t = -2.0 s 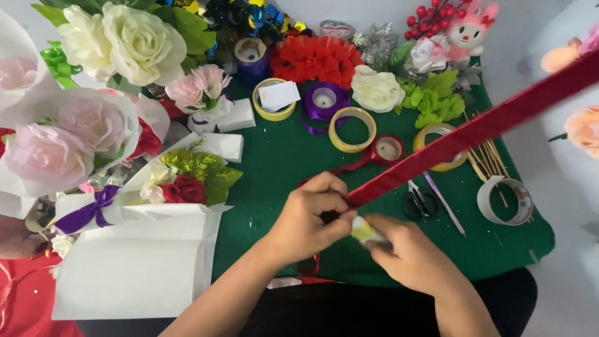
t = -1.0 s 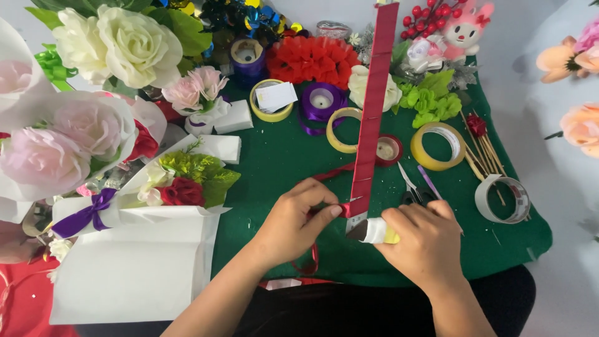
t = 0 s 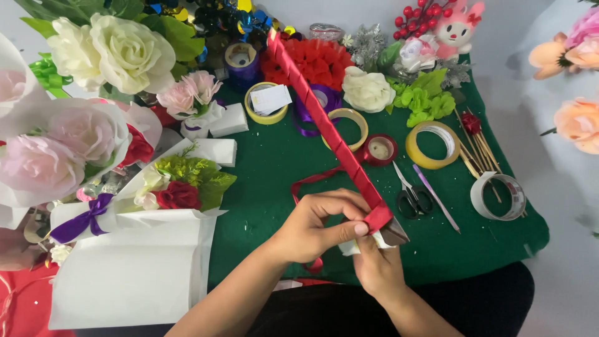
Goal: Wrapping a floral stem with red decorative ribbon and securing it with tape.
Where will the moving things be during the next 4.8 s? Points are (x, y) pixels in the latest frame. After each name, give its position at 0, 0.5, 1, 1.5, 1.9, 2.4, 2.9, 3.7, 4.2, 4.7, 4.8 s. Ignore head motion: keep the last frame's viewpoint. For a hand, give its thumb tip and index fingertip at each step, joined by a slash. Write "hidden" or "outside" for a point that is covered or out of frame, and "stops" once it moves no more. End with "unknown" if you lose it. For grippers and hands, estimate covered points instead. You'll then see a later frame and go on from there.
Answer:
red ribbon-wrapped stem with white handle: (329, 136) (322, 129) (339, 145) (368, 114) (379, 112) (373, 126) (343, 136) (352, 166) (358, 183) (353, 192) (353, 202)
left hand: (365, 229)/(367, 230) (363, 225)/(366, 225) (352, 216)/(351, 217) (345, 210)/(348, 207) (342, 213)/(357, 202) (320, 219)/(332, 220) (302, 211)/(321, 202) (321, 221)/(309, 200) (323, 217)/(320, 211) (302, 209)/(301, 215) (303, 211)/(297, 221)
right hand: (362, 229)/(351, 202) (361, 226)/(351, 199) (348, 240)/(360, 227) (338, 246)/(355, 226) (339, 239)/(348, 219) (331, 230)/(335, 234) (314, 237)/(331, 248) (328, 234)/(325, 254) (317, 252)/(316, 267) (359, 307)/(353, 294) (381, 296)/(380, 293)

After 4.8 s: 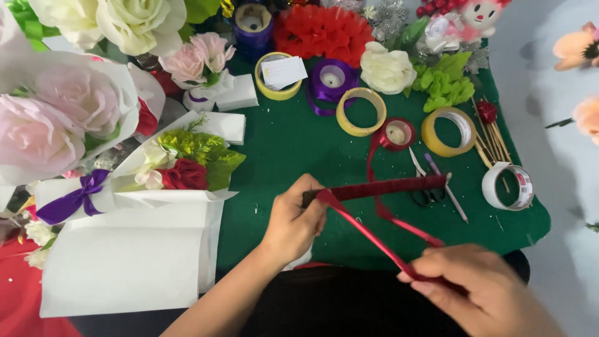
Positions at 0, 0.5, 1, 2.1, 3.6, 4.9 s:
red ribbon-wrapped stem with white handle: (382, 188) (365, 189) (382, 237) (413, 276) (415, 302) (416, 285)
red ribbon spool: (397, 134) (403, 160) (412, 157) stops
black-handled scissors: (423, 189) (423, 189) (423, 189) (431, 252) (396, 267) (400, 191)
left hand: (326, 195)/(321, 207) (277, 205)/(264, 221) (291, 212)/(274, 212) (350, 254)/(360, 213) (368, 266)/(380, 218) (345, 241)/(345, 209)
right hand: (413, 285)/(410, 282) (538, 155)/(519, 152) (426, 111)/(425, 118) (436, 285)/(424, 267) (408, 302)/(436, 271) (406, 208)/(408, 174)

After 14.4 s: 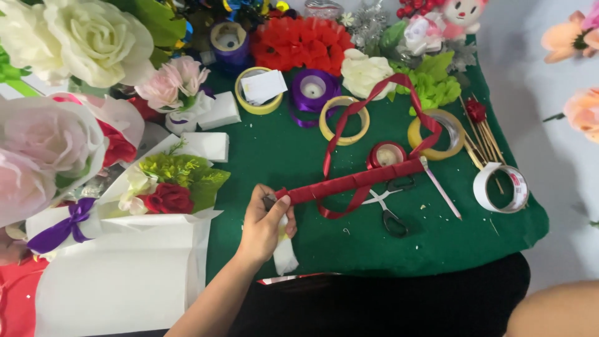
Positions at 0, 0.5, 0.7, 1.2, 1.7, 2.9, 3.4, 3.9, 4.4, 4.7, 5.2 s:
red ribbon-wrapped stem with white handle: (348, 183) (348, 184) (347, 184) (348, 186) (346, 185) (299, 124) (310, 132) (312, 131) (334, 121) (371, 136) (375, 141)
yellow masking tape roll: (344, 120) (344, 120) (344, 120) (344, 120) (344, 120) (344, 120) (347, 134) (444, 139) (299, 216) (314, 214) (315, 212)
left hand: (286, 197)/(279, 198) (284, 197)/(278, 198) (285, 197)/(280, 198) (285, 201)/(271, 209) (276, 202)/(265, 207) (244, 191)/(242, 208) (245, 191)/(246, 204) (245, 190)/(245, 201) (259, 184)/(258, 197) (288, 181)/(284, 186) (289, 180)/(284, 183)

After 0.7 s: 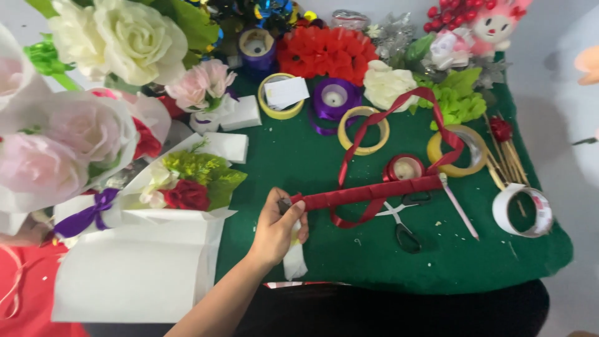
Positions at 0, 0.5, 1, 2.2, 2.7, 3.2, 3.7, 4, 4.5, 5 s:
red ribbon-wrapped stem with white handle: (363, 194) (363, 196) (362, 195) (319, 131) (329, 139) (331, 139) (354, 131) (391, 148) (394, 153) (391, 156)
yellow masking tape roll: (363, 130) (363, 130) (363, 130) (363, 130) (366, 144) (467, 156) (313, 222) (328, 221) (330, 220) (334, 222)
left hand: (300, 202)/(294, 203) (300, 206)/(286, 213) (291, 206)/(280, 210) (261, 194)/(257, 210) (261, 194)/(261, 206) (261, 193)/(261, 203) (276, 188)/(274, 200) (304, 187)/(299, 191) stops

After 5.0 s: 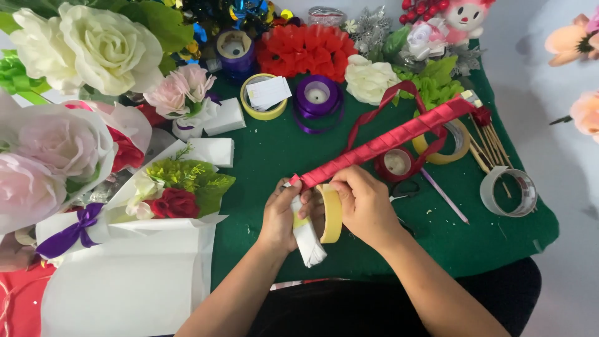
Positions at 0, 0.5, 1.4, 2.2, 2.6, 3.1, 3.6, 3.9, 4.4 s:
red ribbon-wrapped stem with white handle: (379, 144) (384, 145) (389, 146) (391, 147) (392, 148) (401, 164) (401, 165) (401, 165) (397, 161)
black-handled scissors: (402, 195) (402, 195) (423, 225) (423, 210) (425, 215) (360, 206) (360, 203) (382, 210) (342, 189)
right hand: (333, 181)/(331, 186) (431, 210)/(424, 191) (441, 239)/(437, 214) (429, 253)/(447, 205) (437, 230)/(424, 210) (370, 228)/(366, 207) (381, 226)/(377, 200) (370, 231)/(379, 212) (338, 189)/(350, 189)

